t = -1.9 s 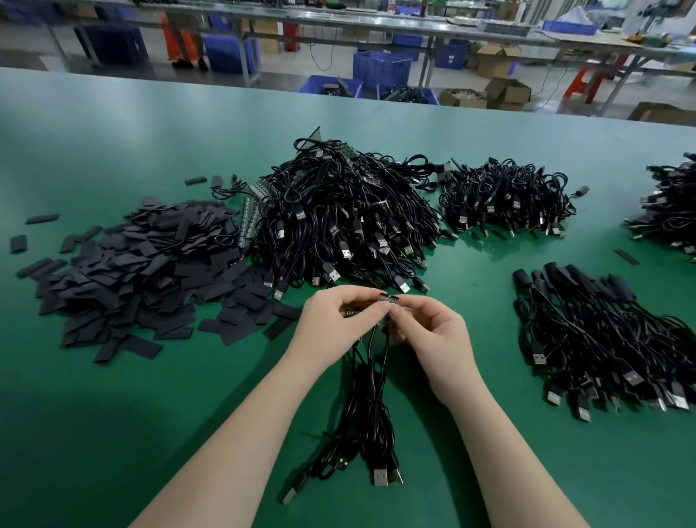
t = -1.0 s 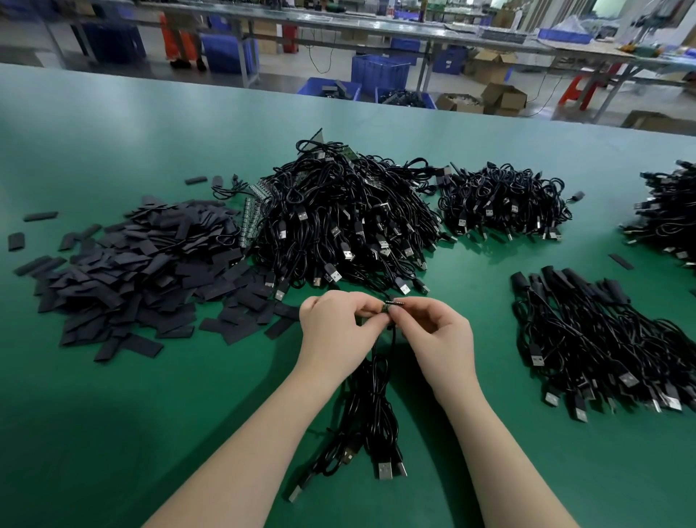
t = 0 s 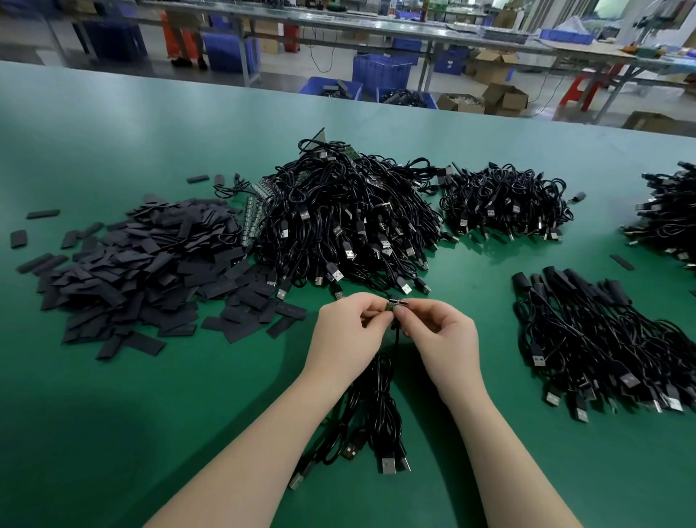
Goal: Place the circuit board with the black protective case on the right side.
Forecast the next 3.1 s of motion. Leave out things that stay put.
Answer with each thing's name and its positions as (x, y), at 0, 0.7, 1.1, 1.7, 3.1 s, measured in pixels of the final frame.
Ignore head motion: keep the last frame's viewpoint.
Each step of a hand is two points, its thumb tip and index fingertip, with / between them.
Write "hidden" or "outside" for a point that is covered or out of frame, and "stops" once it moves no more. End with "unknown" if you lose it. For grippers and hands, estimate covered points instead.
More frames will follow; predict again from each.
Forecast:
left hand: (387, 312)/(395, 308) (386, 314)/(392, 314) (386, 316)/(393, 317) (398, 304)/(404, 301) (399, 298)/(410, 303)
right hand: (396, 310)/(399, 306) (394, 311)/(400, 315) (396, 312)/(400, 320) (402, 306)/(400, 307) (402, 316)/(403, 324)

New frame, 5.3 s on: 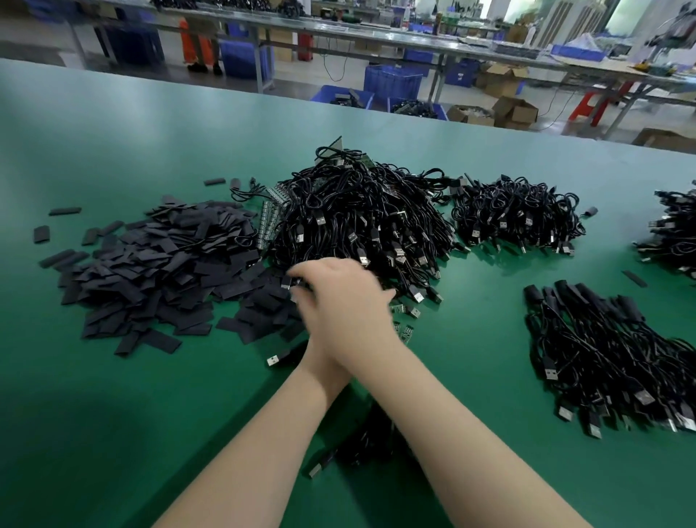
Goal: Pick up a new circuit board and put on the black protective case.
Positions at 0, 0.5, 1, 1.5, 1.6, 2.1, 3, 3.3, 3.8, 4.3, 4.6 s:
black USB cable with circuit board: hidden hidden (291, 351) (389, 305) (390, 307) (379, 308) (385, 307) stops
black protective sleeve: hidden hidden (349, 262) (416, 307) (414, 308) (411, 303) (436, 305) (431, 305) (426, 305) (433, 298) (425, 300)
right hand: (296, 285)/(297, 271) (266, 323)/(252, 321) (361, 249)/(364, 232) (432, 302)/(440, 293) (429, 302)/(436, 292) (407, 309)/(407, 292) (424, 300)/(425, 297) (429, 295)/(427, 287) (414, 302)/(415, 292) (416, 305)/(420, 300) (412, 309)/(417, 299)

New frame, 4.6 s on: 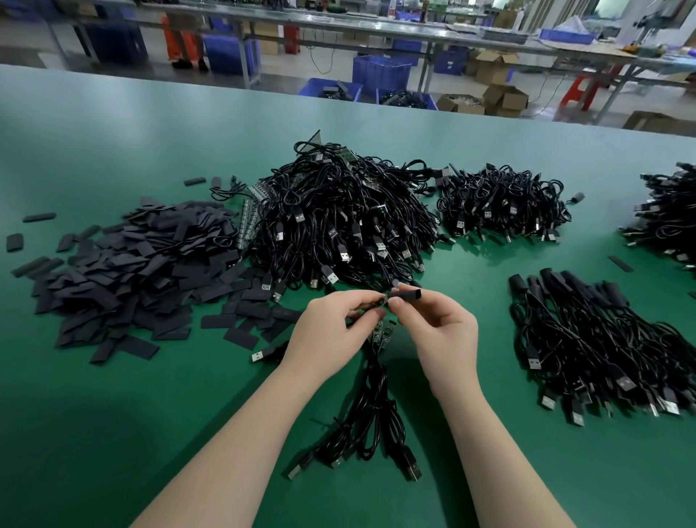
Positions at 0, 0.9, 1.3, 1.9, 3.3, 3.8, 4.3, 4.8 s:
right hand: (392, 305)/(397, 294) (389, 304)/(393, 292) (386, 305)/(386, 296) (386, 305)/(385, 296) (398, 297)/(401, 288) (393, 298)/(396, 283) (391, 298)/(398, 272) (396, 298)/(402, 279)

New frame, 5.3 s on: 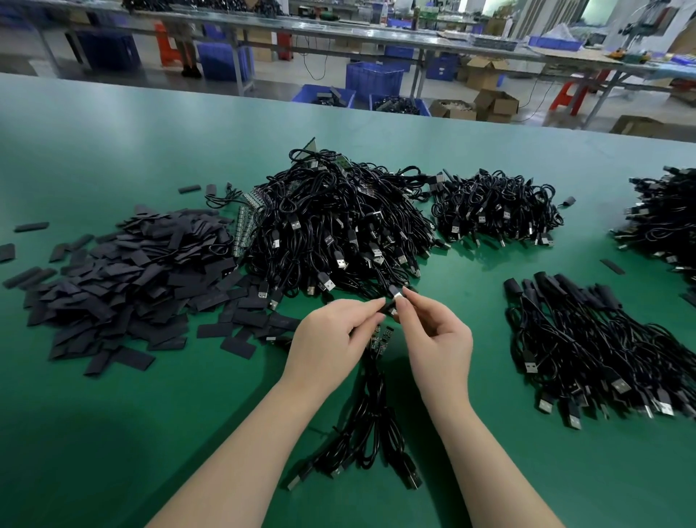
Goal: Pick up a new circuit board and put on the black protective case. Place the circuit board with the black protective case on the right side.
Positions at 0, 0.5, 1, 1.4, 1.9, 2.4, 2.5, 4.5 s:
black USB cable with circuit board: (376, 311) (370, 319) (380, 313) (478, 292) (608, 350) hidden hidden hidden
black protective sleeve: (391, 302) (412, 296) (417, 282) (546, 220) (602, 293) hidden hidden hidden
left hand: (377, 316)/(381, 296) (381, 320)/(382, 285) (372, 320)/(383, 308) (370, 297)/(372, 277) (359, 301)/(362, 293) (361, 319)/(367, 314) (361, 320)/(367, 314) (368, 321)/(386, 307)
right hand: (399, 301)/(402, 290) (397, 296)/(389, 306) (384, 310)/(384, 302) (508, 248)/(500, 257) (597, 310)/(608, 318) (362, 348)/(378, 315) (365, 348)/(381, 323) (204, 346)/(196, 332)

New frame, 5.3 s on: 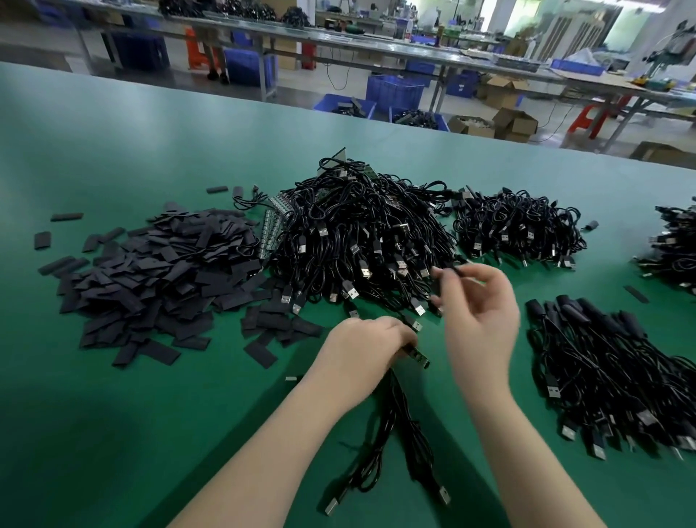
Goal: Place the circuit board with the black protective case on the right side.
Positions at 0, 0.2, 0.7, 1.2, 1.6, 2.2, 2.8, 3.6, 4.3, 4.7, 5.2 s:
black USB cable with circuit board: (408, 349) (405, 329) (400, 348) (400, 328) (393, 337) (395, 331) (394, 328) (397, 327) (400, 327) (400, 329) (402, 333)
black protective sleeve: (450, 273) (456, 323) (438, 335) (426, 333) (427, 332) (428, 329) (431, 327) (433, 324) (438, 324) stops
left hand: (396, 338)/(416, 331) (400, 329)/(409, 315) (414, 350)/(420, 330) (402, 325)/(411, 314) (415, 340)/(415, 316) (412, 332)/(413, 315) (408, 327)/(414, 322) (409, 325)/(417, 323) (409, 328)/(417, 309) (409, 331)/(419, 315) (411, 334)/(422, 318)
right hand: (447, 274)/(453, 272) (458, 317)/(464, 318) (438, 323)/(447, 328) (431, 327)/(434, 322) (431, 326)/(434, 322) (427, 327)/(428, 319) (419, 331)/(421, 320) (420, 331)/(421, 322) (426, 328)/(432, 320) stops

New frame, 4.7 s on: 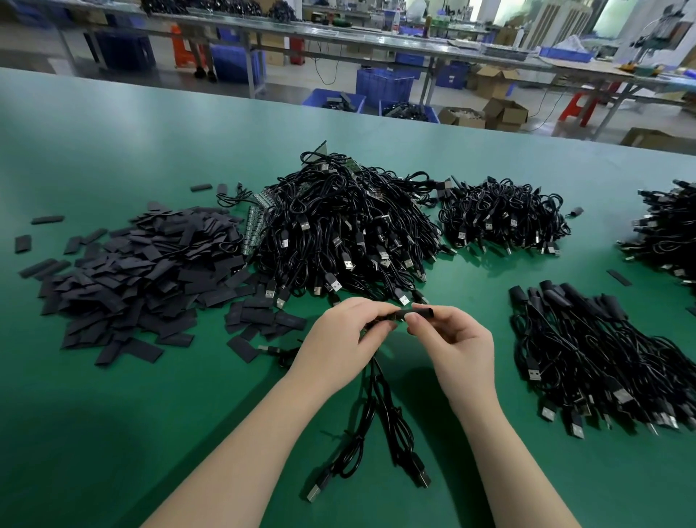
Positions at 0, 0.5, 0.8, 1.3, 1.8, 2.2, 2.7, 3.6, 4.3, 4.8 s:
black protective sleeve: (419, 314) (421, 312) (421, 313) (420, 316) (415, 318) (413, 317) (415, 316) (417, 317) (414, 316) (398, 309)
left hand: (390, 320)/(401, 304) (392, 323)/(403, 307) (392, 323)/(403, 306) (390, 324)/(404, 309) (395, 327)/(402, 298) (399, 331)/(407, 303) (396, 324)/(399, 314) (388, 323)/(395, 316) stops
right hand: (408, 318)/(412, 310) (411, 317)/(413, 312) (411, 315)/(412, 312) (410, 319)/(411, 316) (405, 322)/(407, 316) (404, 321)/(402, 319) (407, 317)/(408, 316) (400, 322)/(397, 316) (394, 322)/(392, 317) (402, 319)/(414, 285)

